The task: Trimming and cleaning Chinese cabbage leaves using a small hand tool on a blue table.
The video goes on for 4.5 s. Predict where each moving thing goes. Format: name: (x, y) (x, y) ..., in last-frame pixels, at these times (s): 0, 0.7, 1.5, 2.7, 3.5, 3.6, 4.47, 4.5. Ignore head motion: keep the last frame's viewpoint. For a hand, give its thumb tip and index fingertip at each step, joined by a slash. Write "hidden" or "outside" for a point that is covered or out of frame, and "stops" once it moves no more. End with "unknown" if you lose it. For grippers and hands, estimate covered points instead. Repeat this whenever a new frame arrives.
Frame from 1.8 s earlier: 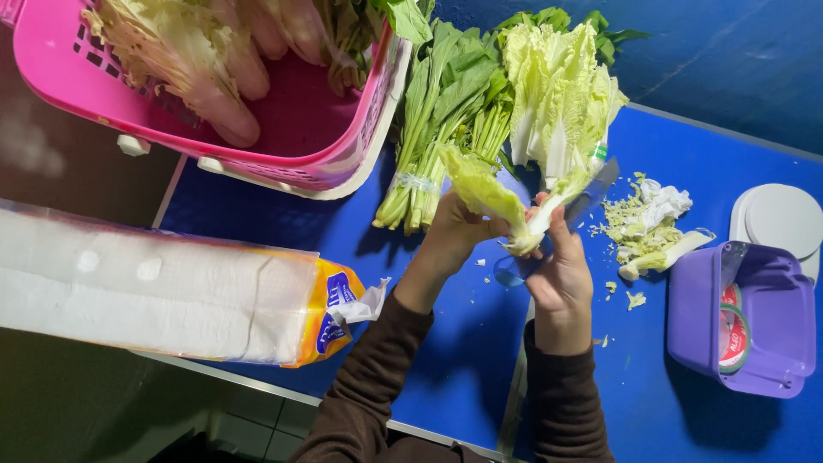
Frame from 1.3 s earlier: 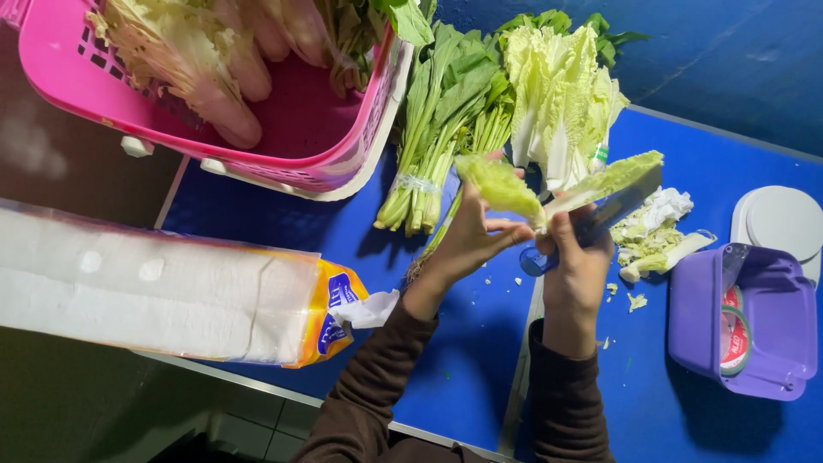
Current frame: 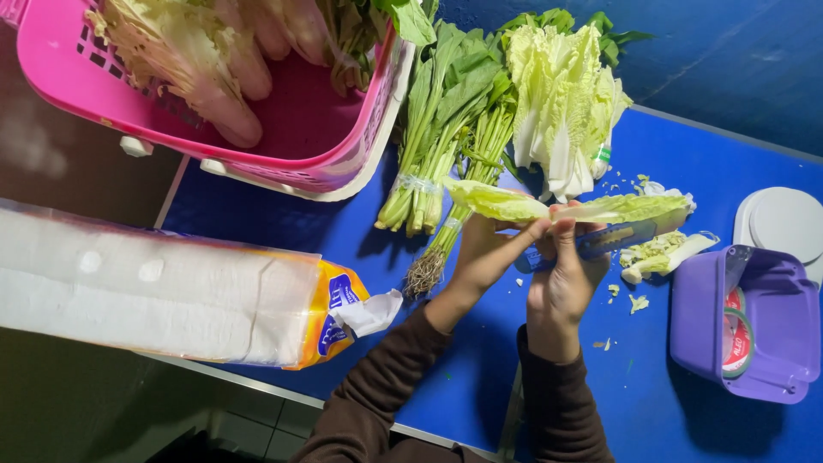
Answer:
blue utility knife: (602, 240) (598, 235) (608, 242) hidden (610, 233) (610, 232) (583, 230) (579, 230)
small Chinese cabbage heart: (499, 203) (497, 206) (501, 187) (529, 222) (492, 200) stops
pale green cabbage leaf: (621, 208) (610, 206) (614, 218) (585, 264) (594, 202) (595, 202) (572, 201) (566, 201)
left hand: (546, 227)/(535, 188) (540, 232)/(533, 203) (535, 228)/(537, 214) (528, 238)/(519, 241) (532, 232)/(542, 228) (532, 233)/(545, 228) (537, 229)/(534, 202) (542, 228)/(535, 198)
right hand: (570, 215)/(575, 205) (568, 220)/(560, 207) (573, 238)/(561, 222) (548, 263)/(545, 258) (564, 226)/(567, 204) (563, 224)/(565, 200) (546, 226)/(553, 219) (543, 227)/(549, 222)

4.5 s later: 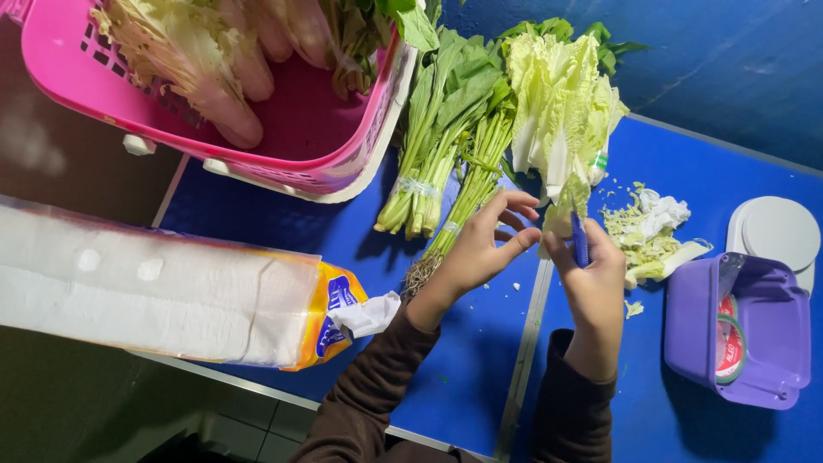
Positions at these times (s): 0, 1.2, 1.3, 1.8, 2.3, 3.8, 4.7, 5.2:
blue utility knife: (579, 235) (616, 153) (605, 135) (603, 141) (647, 219) (570, 218) (574, 222) (523, 233)
small Chinese cabbage heart: (493, 204) (493, 204) (493, 204) (496, 208) (539, 206) (519, 201) (522, 172) (464, 156)
pale green cabbage leaf: (567, 206) (598, 135) (607, 112) (616, 113) (616, 113) hidden hidden hidden
pale green cabbage leaf: hidden hidden hidden hidden hidden (556, 191) (574, 177) hidden
left hand: (542, 233)/(536, 203) (501, 248)/(511, 218) (499, 254)/(502, 234) (500, 254)/(487, 230) (531, 233)/(521, 193) (525, 227)/(522, 186) (520, 205)/(515, 194) (487, 197)/(479, 175)
right hand: (543, 231)/(549, 227) (591, 167)/(603, 165) (590, 154)/(601, 148) (580, 153)/(617, 138) (591, 216)/(595, 202) (534, 222)/(536, 221) (535, 208)/(541, 209) (531, 257)/(530, 224)

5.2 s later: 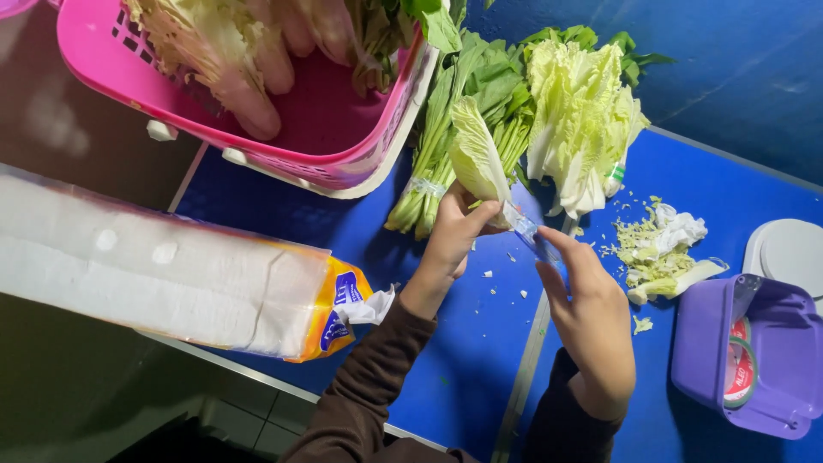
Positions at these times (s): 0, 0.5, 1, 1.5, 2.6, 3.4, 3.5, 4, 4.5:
blue utility knife: (535, 240) (534, 247) (531, 236) (516, 224) (508, 225) (553, 236) (570, 237) (570, 223) (592, 223)
small Chinese cabbage heart: (480, 159) (470, 169) (459, 179) (447, 179) (449, 176) (477, 169) (487, 174) (508, 198) (520, 211)
pale green cabbage leaf: hidden hidden hidden hidden hidden hidden hidden (572, 180) (607, 175)
left hand: (500, 202)/(494, 180) (495, 202)/(481, 176) (489, 193)/(481, 179) (474, 191)/(450, 166) (470, 188)/(453, 172) (489, 191)/(480, 197) (486, 206)/(474, 209) (516, 205)/(516, 200) (526, 212)/(527, 218)
right hand: (542, 265)/(542, 232) (539, 271)/(539, 240) (536, 260)/(537, 231) (525, 250)/(527, 219) (525, 242)/(509, 223) (516, 260)/(533, 219) (526, 248)/(544, 211) (524, 220)/(531, 217) (552, 215)/(547, 203)

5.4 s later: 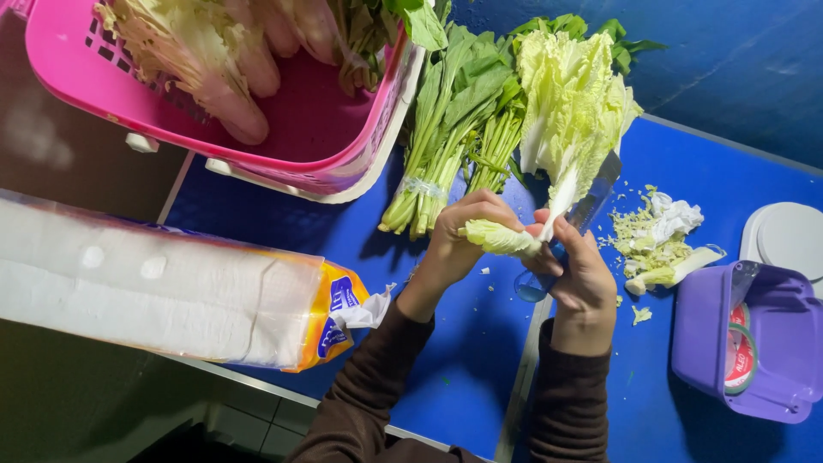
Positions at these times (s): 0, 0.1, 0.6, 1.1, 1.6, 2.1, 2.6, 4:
blue utility knife: (581, 212) (579, 213) (624, 232) (563, 238) (584, 213) (637, 159) (640, 109) (621, 331)
small Chinese cabbage heart: (500, 238) (495, 239) (516, 228) (499, 255) (499, 255) (499, 255) (510, 244) (650, 312)
pale green cabbage leaf: (572, 180) (566, 183) (633, 186) (530, 198) (534, 219) (581, 168) (581, 153) hidden
left hand: (516, 236)/(521, 228) (513, 238)/(517, 233) (509, 239)/(507, 215) (533, 215)/(526, 197) (519, 215)/(524, 217) (506, 200)/(501, 184) (511, 257)/(497, 241) (457, 354)/(472, 310)
right hand: (554, 219)/(535, 216) (559, 223)/(536, 221) (597, 229)/(574, 202) (535, 241)/(540, 230) (544, 214)/(546, 207) (591, 166)/(602, 159) (605, 123)/(623, 103) (607, 338)/(625, 325)

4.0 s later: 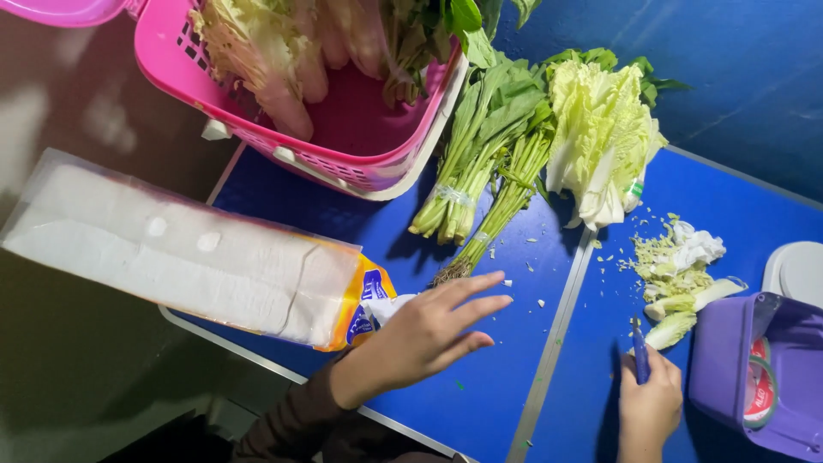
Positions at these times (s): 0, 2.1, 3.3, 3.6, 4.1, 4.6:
blue utility knife: (639, 352) (612, 383) (612, 325) (610, 318) (570, 295) (567, 295)
whole Chinese cabbage head: (257, 62) (519, 66) (604, 225) (571, 225) (532, 204) (533, 207)
left hand: (490, 340)/(508, 300) (379, 70)/(394, 23) (575, 308)/(557, 259) (547, 299)/(544, 266) (516, 274)/(507, 248) (518, 275)/(508, 249)
right hand: (625, 358)/(644, 347) (603, 376)/(587, 350) (580, 306)/(599, 283) (602, 335)/(611, 280) (569, 306)/(580, 288) (568, 306)/(576, 288)

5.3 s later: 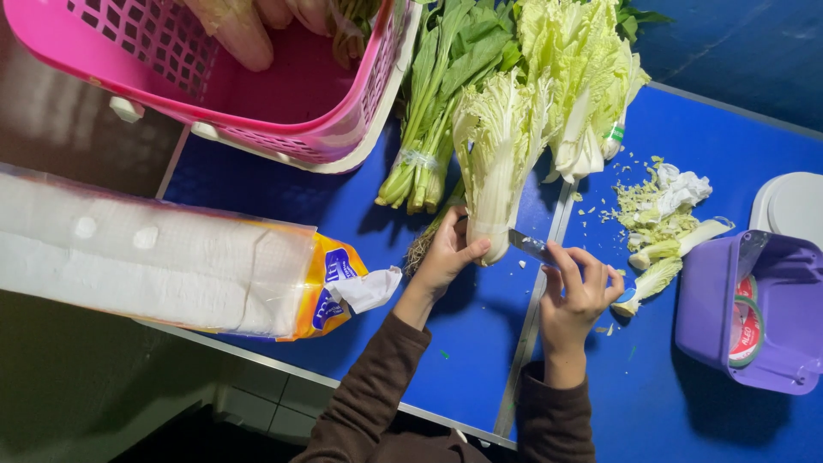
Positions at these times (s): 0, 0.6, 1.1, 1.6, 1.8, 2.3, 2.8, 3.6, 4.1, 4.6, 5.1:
blue utility knife: (543, 253) (584, 258) (559, 264) (540, 270) (571, 267) (585, 262) (576, 260) (611, 271) (581, 284) (564, 286) (572, 244)
whole Chinese cabbage head: (498, 161) (523, 183) (531, 191) (534, 192) (537, 193) (525, 191) (527, 192) (553, 197) (572, 202) (566, 233) (552, 221)
left hand: (491, 241)/(477, 214) (503, 255)/(493, 223) (510, 264)/(499, 229) (512, 266)/(501, 229) (514, 268)/(504, 232) (483, 252)/(509, 225) (477, 264)/(510, 232) (504, 282)/(515, 226) (519, 293)/(505, 224) (506, 267)/(488, 219) (502, 269)/(515, 262)
right hand: (545, 261)/(551, 244) (561, 268)/(578, 233) (533, 254)/(542, 248) (537, 259)/(540, 259) (557, 253)/(555, 259) (557, 255)/(557, 259) (551, 260)/(552, 262) (575, 256)/(606, 241) (541, 274)/(588, 251) (530, 274)/(584, 251) (552, 238)/(569, 223)

